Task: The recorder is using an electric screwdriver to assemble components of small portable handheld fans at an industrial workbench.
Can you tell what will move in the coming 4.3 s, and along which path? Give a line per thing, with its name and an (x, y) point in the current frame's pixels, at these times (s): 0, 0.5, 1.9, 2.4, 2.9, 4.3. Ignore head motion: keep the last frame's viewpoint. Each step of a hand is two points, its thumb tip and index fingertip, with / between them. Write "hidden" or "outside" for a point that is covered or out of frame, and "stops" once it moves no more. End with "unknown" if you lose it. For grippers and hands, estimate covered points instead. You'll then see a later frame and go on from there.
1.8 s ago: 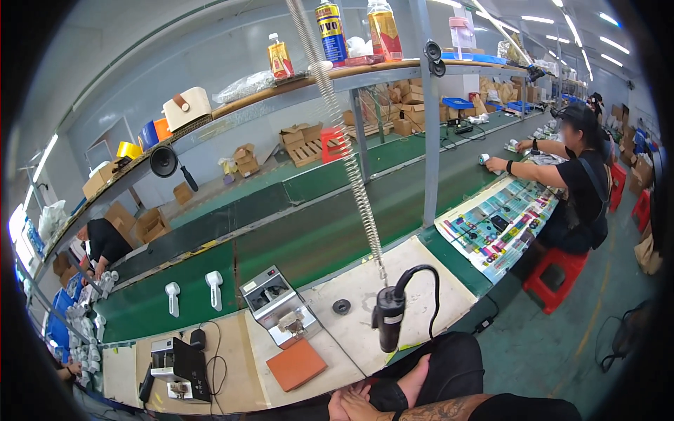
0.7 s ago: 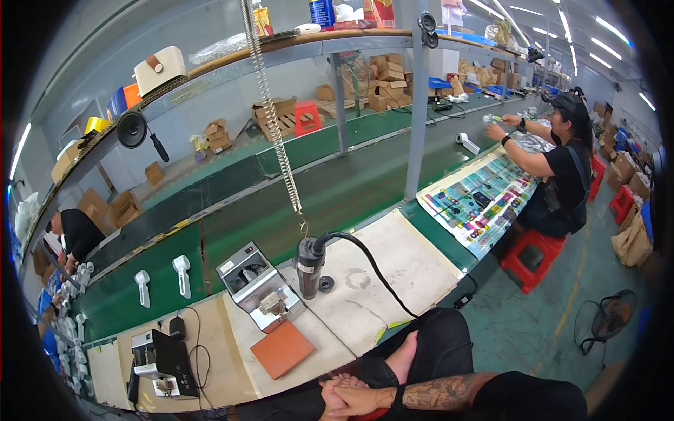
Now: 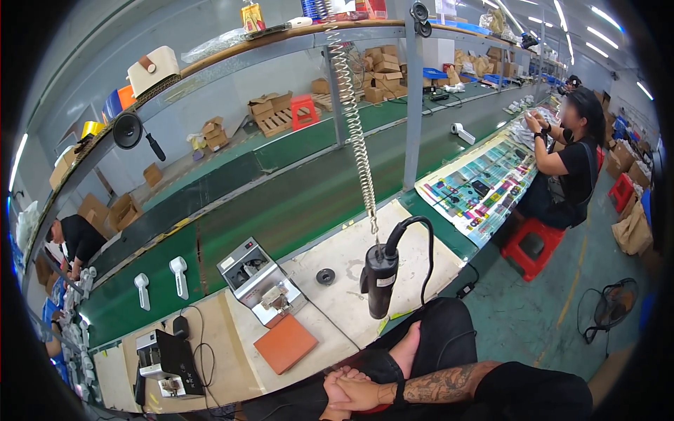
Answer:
left hand: (342, 372)/(350, 376) (341, 373)/(354, 368) (385, 375)/(401, 366) (385, 352)/(390, 355) (397, 366)/(393, 342) (268, 323)/(273, 326)
right hand: (335, 409)/(341, 385) (340, 411)/(339, 380) (366, 294)/(349, 302) (352, 286)/(348, 290) (358, 286)/(351, 291) outside/(302, 408)

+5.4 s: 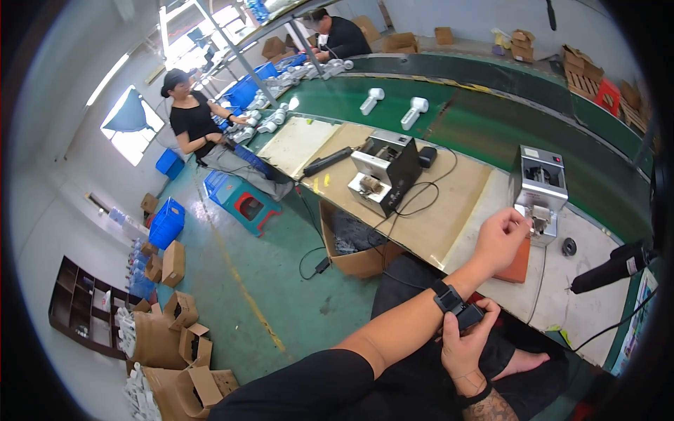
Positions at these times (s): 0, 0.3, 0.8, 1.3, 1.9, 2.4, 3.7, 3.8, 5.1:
left hand: (531, 223)/(526, 230) (480, 186)/(485, 194) (452, 224)/(448, 227) (474, 225)/(469, 224) (461, 246)/(456, 245) (461, 257)/(454, 251) (463, 247)/(456, 242) (463, 246)/(455, 241) (457, 241)/(452, 240)
right hand: (452, 318)/(479, 304) (455, 323)/(471, 307) (569, 315)/(570, 320) (570, 314)/(569, 321) (492, 325)/(497, 325) (490, 335)/(496, 342) (481, 339)/(494, 343) (481, 338)/(494, 343) (482, 327)/(492, 334)

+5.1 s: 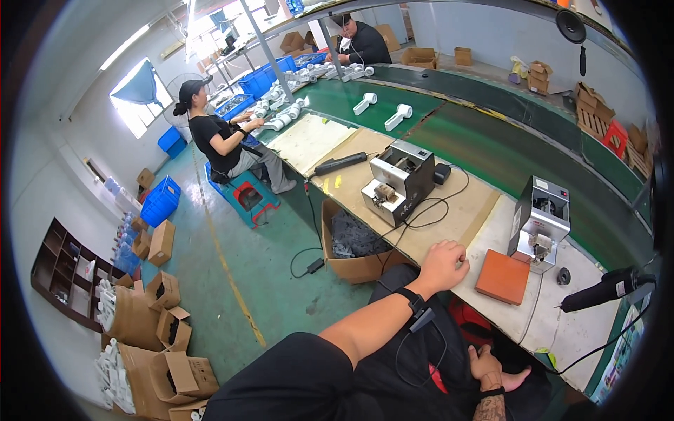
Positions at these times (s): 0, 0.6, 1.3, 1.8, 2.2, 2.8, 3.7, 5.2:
left hand: (469, 263)/(465, 262) (449, 254)/(445, 256) (471, 269)/(464, 262) (475, 272)/(468, 264) (473, 282)/(466, 280) (475, 337)/(470, 325) (448, 310)/(447, 306) (467, 319)/(474, 306)
right hand: (477, 349)/(484, 357) (467, 344)/(475, 350) (471, 352)/(476, 355) (472, 356)/(475, 355) (470, 352)/(471, 352) (470, 352)/(471, 354) (469, 351)/(471, 351) (472, 360)/(477, 356)

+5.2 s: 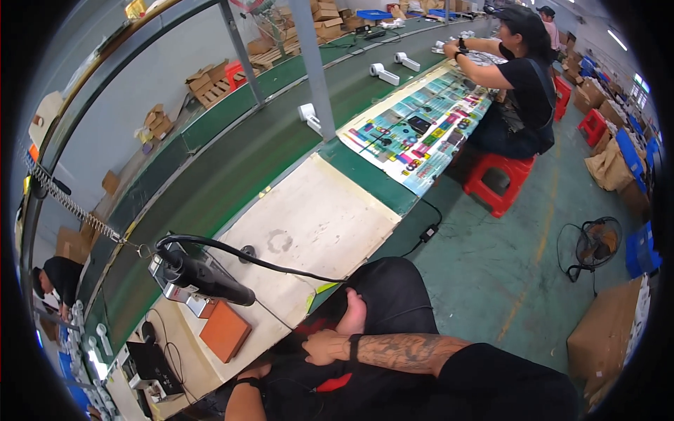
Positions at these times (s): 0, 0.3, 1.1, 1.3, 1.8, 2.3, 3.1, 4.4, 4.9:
white handheld fan: (311, 118) (311, 118) (303, 120) (292, 129) (349, 224) (324, 356) (261, 357) (248, 363) (205, 349)
left hand: (274, 355)/(266, 343) (292, 364)/(285, 367) (237, 361)/(230, 360) (228, 367)/(232, 370) (292, 358)/(290, 346) (313, 373)/(315, 367) (291, 372)/(280, 363) (271, 372)/(280, 365) (226, 353)/(219, 343)
right hand: (311, 362)/(313, 351) (350, 349)/(348, 346) (308, 139)/(308, 127) (305, 139)/(306, 134) (379, 266)/(370, 242) (328, 377)/(328, 365) (294, 372)/(292, 358) (272, 367)/(258, 330) (257, 299)/(264, 253)

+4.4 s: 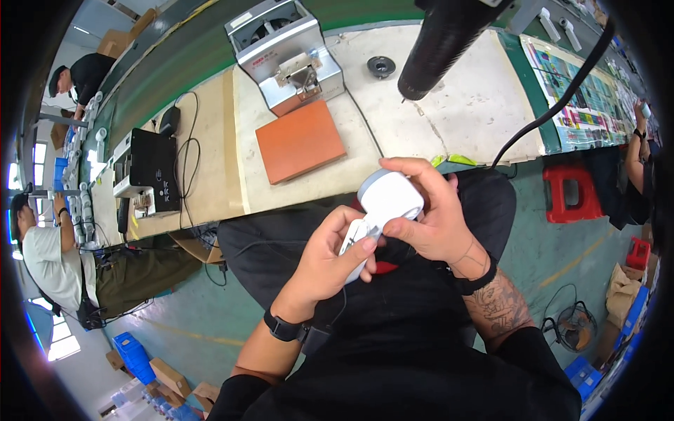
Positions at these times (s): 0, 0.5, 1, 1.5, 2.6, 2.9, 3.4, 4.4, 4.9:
black electric screwdriver: (448, 37) (448, 37) (471, 48) outside (343, 25) (337, 35) (345, 27) (383, 46) (379, 70)
white handheld fan: (377, 214) (284, 156) (319, 124) (306, 113) (301, 121) (300, 121) (298, 119) (300, 123) (297, 125)
left hand: (368, 235)/(375, 226) (306, 176)/(300, 155) (329, 127)/(323, 121) (327, 142)/(326, 124) (328, 139)/(314, 119) stops
right hand: (383, 230)/(388, 164) (480, 124)/(491, 75) (513, 17)/outside outside (282, 14)/(285, 19) (267, 38)/(283, 38) (267, 27)/(273, 23) (298, 37)/(301, 53) (277, 78)/(303, 56)

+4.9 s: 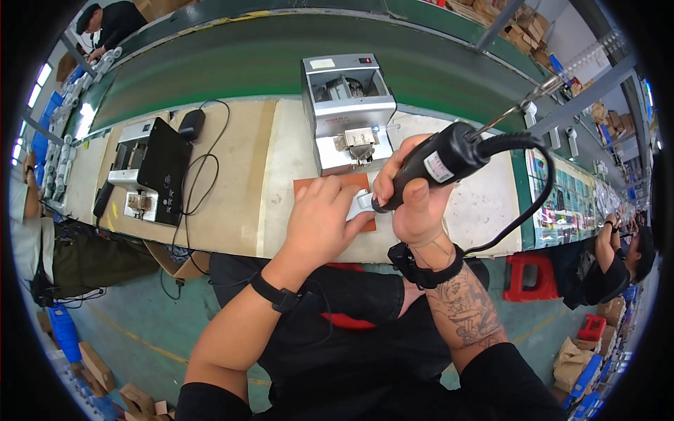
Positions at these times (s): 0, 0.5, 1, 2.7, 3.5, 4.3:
black electric screwdriver: (430, 168) (464, 166) (520, 265) (408, 242) (381, 102) (381, 102)
white handheld fan: (363, 203) (376, 212) (236, 178) (311, 40) stops
left hand: (368, 219)/(362, 191) (369, 224)/(369, 198) (244, 207)/(233, 183) (357, 320)/(359, 317) (362, 278)/(354, 270) (368, 273)/(363, 267)
right hand: (421, 191)/(404, 151) (474, 181)/(481, 147) (518, 269)/(520, 253) (453, 274)/(470, 250) (365, 295)/(374, 296) (369, 275)/(372, 283)

